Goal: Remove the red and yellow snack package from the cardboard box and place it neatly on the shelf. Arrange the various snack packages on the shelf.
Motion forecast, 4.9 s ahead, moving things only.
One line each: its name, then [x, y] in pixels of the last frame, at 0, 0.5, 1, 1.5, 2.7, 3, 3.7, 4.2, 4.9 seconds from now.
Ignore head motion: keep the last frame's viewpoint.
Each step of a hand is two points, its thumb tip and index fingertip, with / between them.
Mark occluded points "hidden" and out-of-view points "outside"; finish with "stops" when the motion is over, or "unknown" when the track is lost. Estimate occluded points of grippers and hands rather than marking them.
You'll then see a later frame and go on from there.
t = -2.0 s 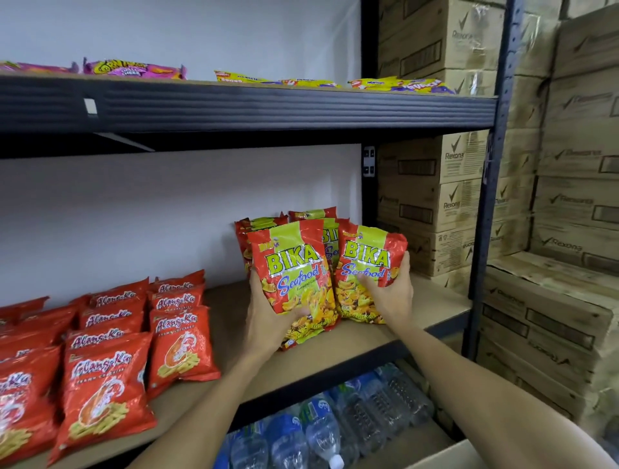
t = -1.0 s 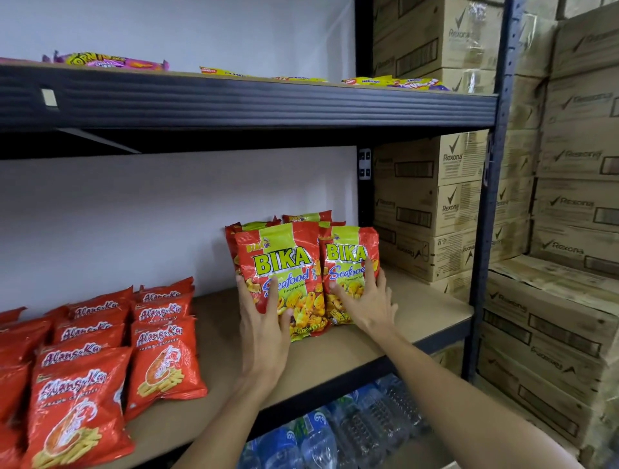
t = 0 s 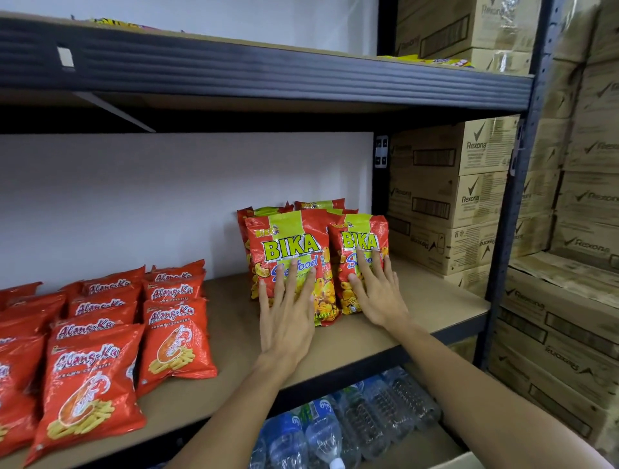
red and yellow BIKA snack bag: [292, 269] [288, 269] [290, 267] [276, 262] [276, 262] [276, 262] [276, 262] hidden hidden
left hand: [310, 299]/[307, 269] [318, 297]/[304, 266] [323, 304]/[308, 271] [271, 304]/[270, 296] [85, 288]/[42, 323] outside unknown
right hand: [350, 274]/[360, 248] [342, 279]/[359, 248] [348, 279]/[363, 249] [302, 296]/[303, 265] [110, 285]/[150, 317] outside/[10, 199] outside outside outside

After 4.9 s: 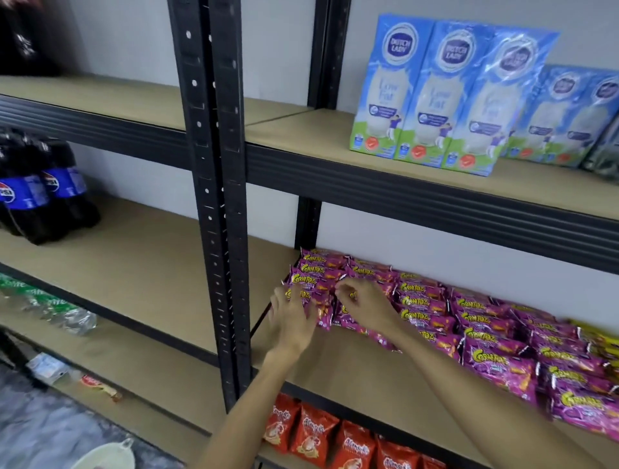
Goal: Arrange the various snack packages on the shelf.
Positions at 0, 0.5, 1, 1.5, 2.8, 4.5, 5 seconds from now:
left hand: [313, 299]/[300, 286] [317, 307]/[288, 285] [316, 305]/[289, 289] [323, 281]/[312, 265] [394, 278]/[390, 262] [500, 340]/[499, 310] [511, 339]/[504, 309]
right hand: [337, 293]/[334, 289] [309, 289]/[314, 261] [306, 284]/[312, 261] [351, 303]/[358, 276] [376, 328]/[383, 310] [487, 376]/[507, 359] [487, 374]/[506, 357]

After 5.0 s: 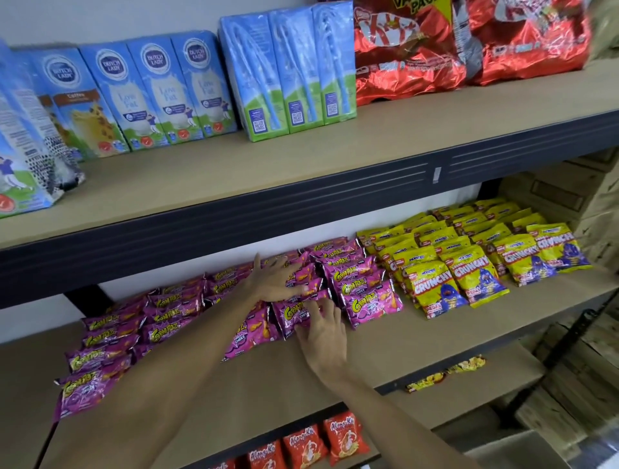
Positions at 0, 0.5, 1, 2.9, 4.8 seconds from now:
left hand: [307, 285]/[300, 260] [352, 274]/[342, 250] [370, 275]/[355, 251] [441, 255]/[425, 235] [520, 248]/[511, 226]
right hand: [299, 328]/[306, 304] [355, 317]/[374, 289] [354, 314]/[378, 288] [460, 296]/[464, 279] [521, 278]/[529, 262]

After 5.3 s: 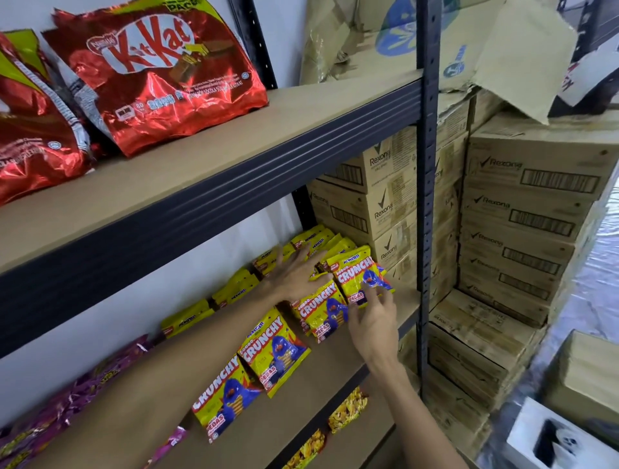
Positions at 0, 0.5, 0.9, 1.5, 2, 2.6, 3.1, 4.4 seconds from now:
left hand: [331, 275]/[324, 248] [350, 271]/[344, 251] [350, 273]/[345, 249] [277, 319]/[276, 293] outside/[112, 454] outside outside outside
right hand: [351, 303]/[364, 284] [358, 296]/[366, 276] [358, 295]/[368, 276] [280, 325]/[289, 300] outside/[143, 452] outside outside outside

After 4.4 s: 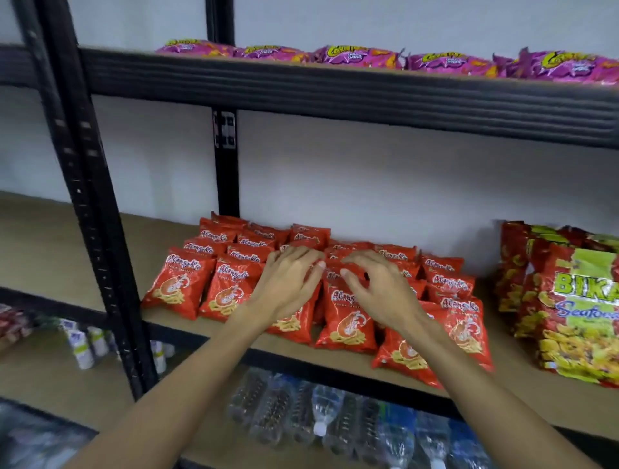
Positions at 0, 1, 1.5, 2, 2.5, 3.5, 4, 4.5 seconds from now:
left hand: [321, 261]/[322, 259] [186, 279]/[161, 262] [196, 278]/[169, 259] [196, 278]/[167, 259] [234, 300]/[223, 282] [291, 321]/[283, 291] [295, 320]/[288, 293] [349, 331]/[335, 298]
right hand: [343, 268]/[341, 259] [192, 243]/[202, 221] [191, 248]/[201, 234] [209, 243]/[220, 225] [230, 269]/[238, 238] [283, 262]/[284, 240] [290, 265]/[285, 243] [339, 271]/[337, 246]

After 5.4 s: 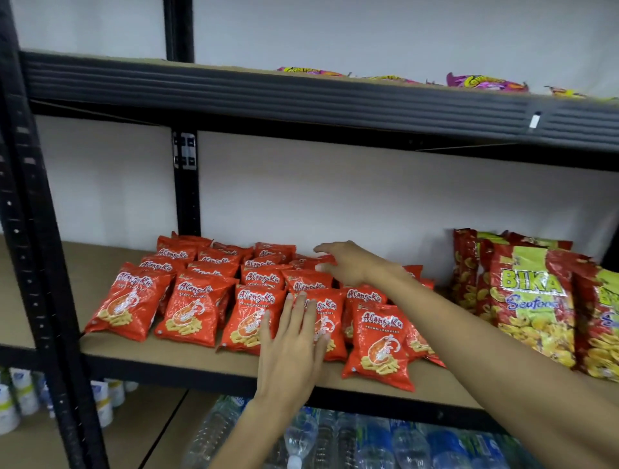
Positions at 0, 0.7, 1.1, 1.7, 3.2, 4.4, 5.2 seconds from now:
left hand: [325, 332]/[310, 306] [393, 286]/[380, 274] [393, 287]/[376, 277] [432, 289]/[419, 277] [541, 293]/[542, 260] outside [614, 317]/outside
right hand: [316, 266]/[315, 248] [378, 364]/[384, 322] [373, 357]/[377, 317] [432, 337]/[450, 308] [524, 346]/[564, 317] [603, 356]/outside [596, 357]/outside

